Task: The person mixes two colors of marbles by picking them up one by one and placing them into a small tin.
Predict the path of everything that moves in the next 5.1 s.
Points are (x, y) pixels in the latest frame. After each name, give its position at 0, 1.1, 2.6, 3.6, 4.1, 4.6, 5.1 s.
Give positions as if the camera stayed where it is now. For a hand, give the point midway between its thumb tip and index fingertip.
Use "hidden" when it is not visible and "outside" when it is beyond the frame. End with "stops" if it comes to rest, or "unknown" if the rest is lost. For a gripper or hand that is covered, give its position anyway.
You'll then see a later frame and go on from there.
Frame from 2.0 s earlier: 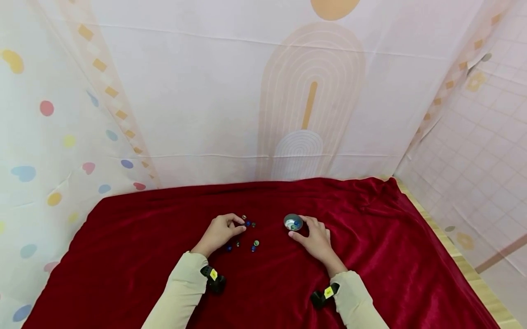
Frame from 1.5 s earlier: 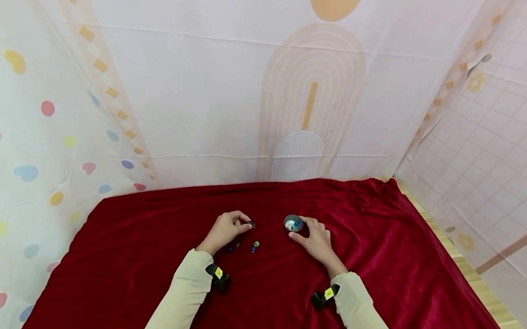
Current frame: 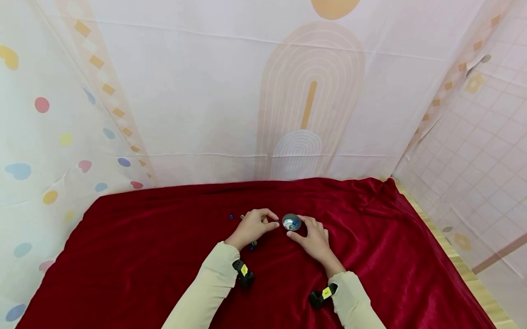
left hand: (267, 221) (265, 219) (232, 230) (219, 240) (216, 245) stops

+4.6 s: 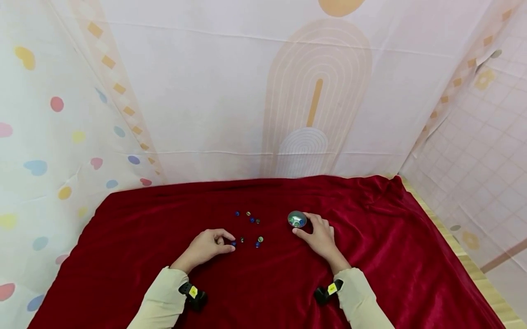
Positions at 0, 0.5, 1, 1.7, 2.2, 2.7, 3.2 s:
blue marble: (233, 243) (234, 243) (235, 240) (249, 229) (261, 226) (274, 224) (280, 220)
left hand: (224, 243) (225, 244) (226, 241) (240, 230) (251, 227) (264, 225) (271, 221)

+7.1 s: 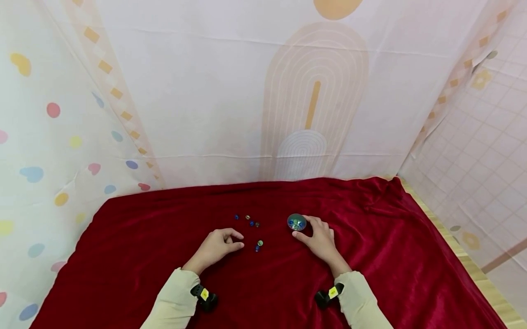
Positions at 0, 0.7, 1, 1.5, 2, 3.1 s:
dark green glass marble: (241, 243) (241, 243) (241, 243) (242, 244) (244, 239) (274, 222)
left hand: (232, 240) (232, 242) (232, 243) (233, 244) (235, 240) (265, 222)

